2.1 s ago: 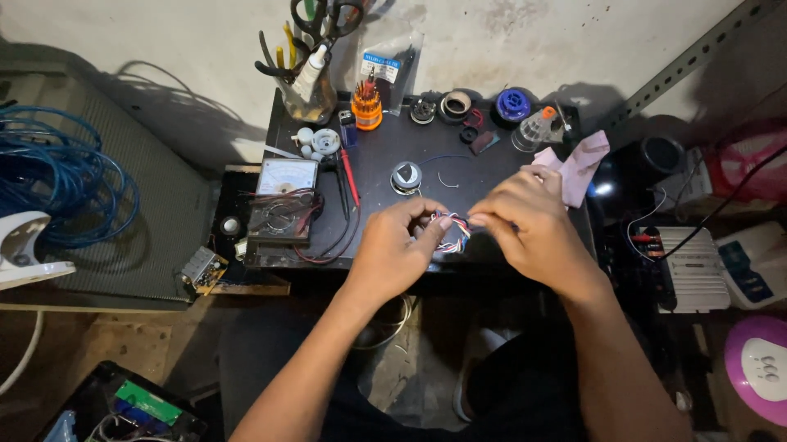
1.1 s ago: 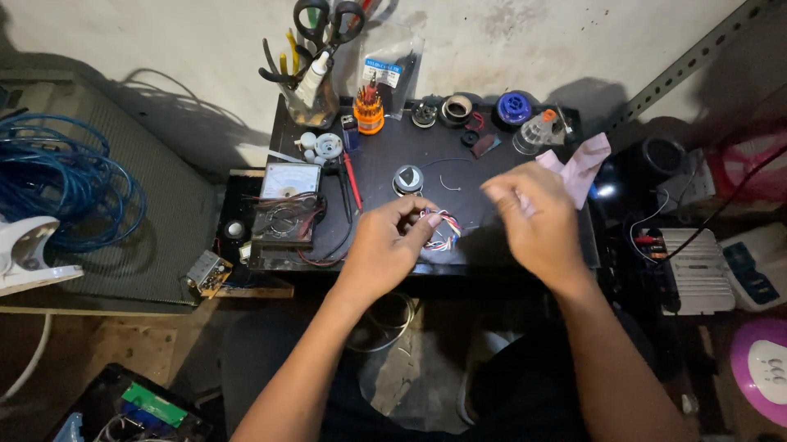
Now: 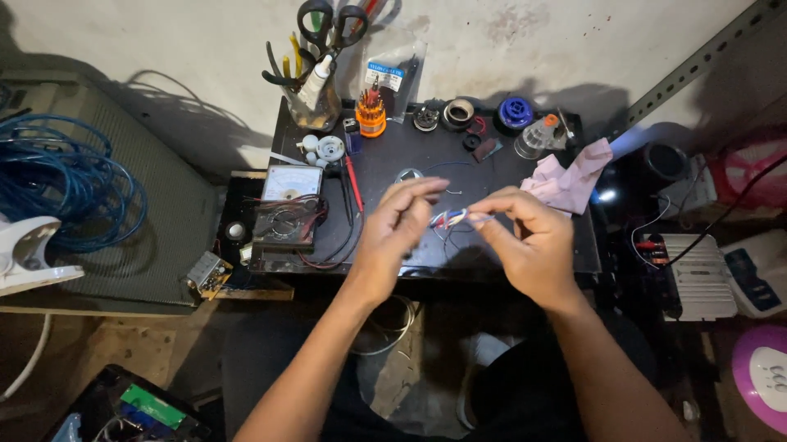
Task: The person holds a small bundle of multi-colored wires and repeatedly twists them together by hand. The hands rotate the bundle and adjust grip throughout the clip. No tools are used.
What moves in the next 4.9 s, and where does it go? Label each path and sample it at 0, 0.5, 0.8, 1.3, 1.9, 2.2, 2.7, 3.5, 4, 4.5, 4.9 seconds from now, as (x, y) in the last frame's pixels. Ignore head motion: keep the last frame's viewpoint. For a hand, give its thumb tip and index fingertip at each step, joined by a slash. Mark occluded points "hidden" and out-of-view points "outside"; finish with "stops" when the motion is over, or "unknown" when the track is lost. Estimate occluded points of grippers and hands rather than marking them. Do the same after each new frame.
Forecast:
small bundle of multi-colored wires: (448, 221) (437, 225) (435, 226) (439, 226) (438, 242) (438, 243) (434, 221) (431, 219) stops
left hand: (427, 203)/(443, 182) (461, 228)/(456, 216) (459, 227)/(456, 219) (459, 231)/(456, 222) (451, 255)/(456, 243) (442, 257)/(447, 245) (454, 235)/(447, 214) (449, 233)/(445, 217) (451, 232)/(445, 216) (452, 229)/(446, 211) (448, 226)/(443, 207)
right hand: (474, 216)/(470, 213) (468, 219)/(464, 215) (466, 223)/(462, 222) (470, 223)/(462, 217) (463, 239)/(463, 241) (467, 240)/(468, 232) (456, 224)/(462, 220) (497, 188)/(496, 197) (481, 202)/(484, 207) (473, 207)/(473, 210) (461, 218)/(460, 215)

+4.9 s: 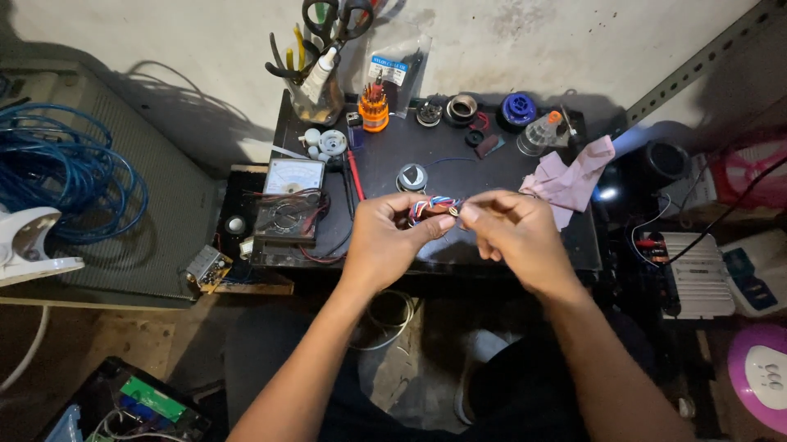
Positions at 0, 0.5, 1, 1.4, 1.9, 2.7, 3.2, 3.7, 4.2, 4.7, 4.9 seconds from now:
small bundle of multi-colored wires: (434, 209) (434, 212) (431, 214) (420, 201) (433, 206) (439, 214) (440, 214) (441, 215) (448, 214) stops
left hand: (452, 221)/(447, 202) (454, 224)/(448, 207) (451, 229)/(444, 214) (434, 212)/(425, 182) (451, 217)/(441, 177) (456, 212)/(455, 194) (456, 215)/(455, 197) (457, 218)/(459, 198) (450, 213)/(458, 195) (447, 208)/(456, 201) (442, 207)/(450, 201)
right hand: (465, 212)/(463, 210) (502, 186)/(497, 187) (606, 148)/(596, 154) (573, 173)/(590, 196) (468, 214)/(465, 198) (465, 207)/(466, 210) (472, 216)/(472, 210) (473, 221)/(473, 197) (469, 214)/(468, 199) (463, 216)/(465, 206) (465, 218)/(463, 207)

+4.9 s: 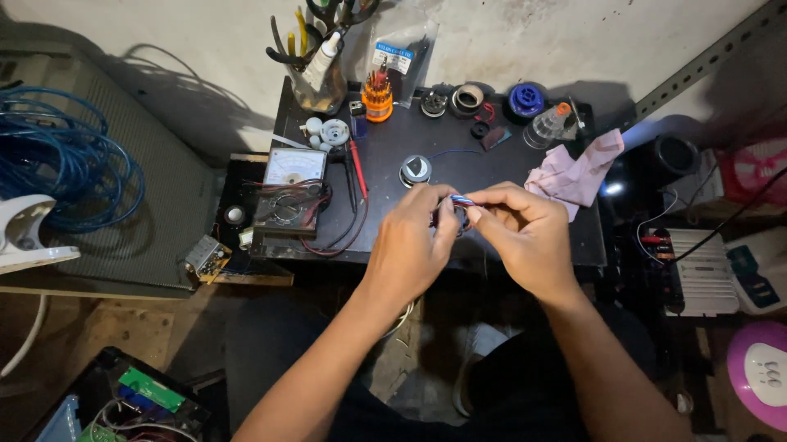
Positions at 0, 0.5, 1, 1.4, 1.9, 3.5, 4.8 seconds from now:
small bundle of multi-colored wires: (456, 209) (460, 220) (464, 206) (460, 210) (458, 217) (443, 171) (445, 179)
left hand: (447, 201)/(455, 195) (448, 211)/(464, 207) (455, 196)/(465, 189) (468, 209)/(473, 194) (471, 216)/(482, 203) unknown
right hand: (471, 213)/(469, 201) (477, 214)/(475, 193) (482, 211)/(486, 196) (487, 208)/(485, 204) (482, 220)/(481, 214) (472, 172)/(472, 170) (486, 169)/(485, 159)

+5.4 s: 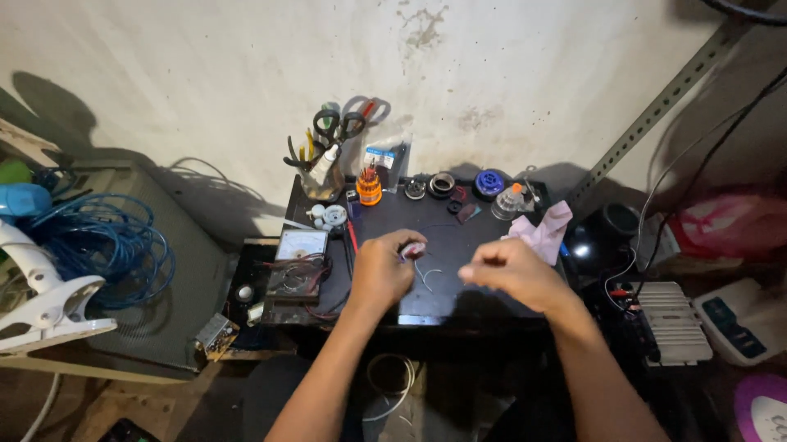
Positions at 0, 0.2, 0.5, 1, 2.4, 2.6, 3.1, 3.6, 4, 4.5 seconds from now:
small bundle of multi-colored wires: (412, 249) (396, 242) (398, 246) (378, 238) (431, 240) (434, 242) (438, 244) (447, 247) (442, 254) (446, 259)
left hand: (409, 253)/(424, 241) (399, 244)/(412, 233) (394, 253)/(410, 239) (377, 242)/(388, 231) (429, 237)/(441, 231) (437, 243)/(444, 233) (442, 253)/(450, 242) (444, 254)/(448, 242) (430, 245)/(434, 244) (434, 246)/(431, 252)
right hand: (467, 268)/(469, 273) (483, 252)/(477, 252) (486, 251)/(481, 250) (499, 252)/(497, 255) (453, 245)/(453, 240) (456, 243)/(457, 241) (457, 241)/(457, 239) (459, 251)/(460, 242) (454, 259)/(455, 249) (456, 264)/(454, 253)

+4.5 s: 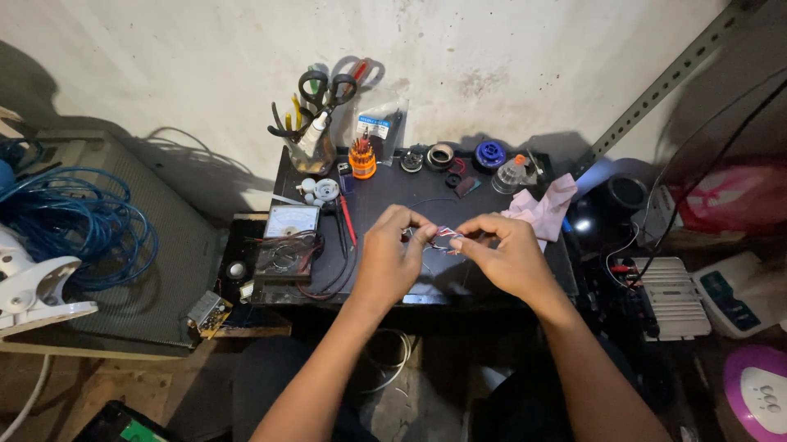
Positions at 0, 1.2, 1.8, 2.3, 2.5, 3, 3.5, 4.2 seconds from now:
small bundle of multi-colored wires: (445, 238) (452, 238) (452, 240) (456, 239) (451, 241) (468, 226) (454, 235) (466, 228)
left hand: (432, 225)/(428, 231) (401, 205)/(416, 226) (423, 226)/(424, 230) (419, 219)/(416, 200) (432, 233)/(428, 235) (367, 194)/(361, 179) (424, 231)/(419, 232) (396, 208)/(398, 200)
right hand: (455, 243)/(453, 232) (463, 238)/(459, 227) (462, 240)/(460, 227) (464, 237)/(460, 226) (460, 240)/(455, 228) (479, 228)/(478, 216) (460, 236)/(457, 223) (470, 224)/(462, 215)

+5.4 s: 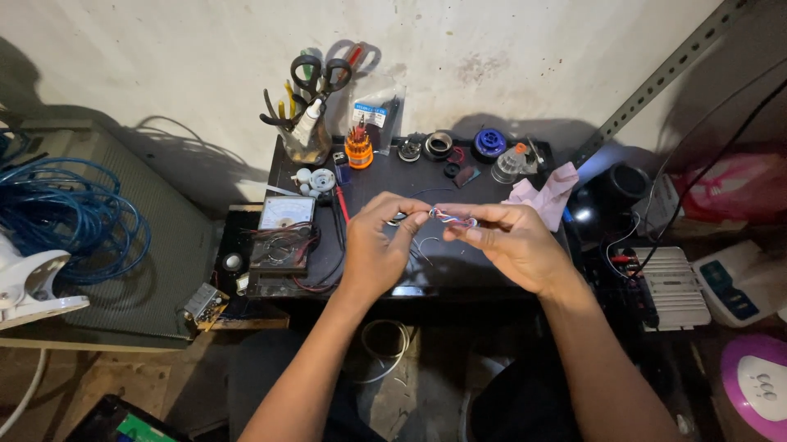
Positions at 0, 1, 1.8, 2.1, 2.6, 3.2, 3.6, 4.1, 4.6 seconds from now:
small bundle of multi-colored wires: (451, 220) (440, 226) (439, 238) (432, 239) (431, 234) (430, 236) (426, 234) (432, 240) (426, 236)
left hand: (424, 213)/(429, 212) (430, 228)/(435, 220) (436, 228)/(444, 222) (430, 230)/(436, 223) (429, 228)/(435, 220) (428, 229)/(433, 221) (423, 227)/(429, 219) (429, 236)/(434, 227) (422, 230)/(429, 221)
right hand: (463, 235)/(451, 214) (458, 225)/(457, 208) (456, 225)/(453, 224) (446, 228)/(443, 215) (455, 221)/(453, 205) (462, 213)/(460, 196) (495, 193)/(488, 196) (441, 229)/(435, 224) (520, 181)/(521, 182)

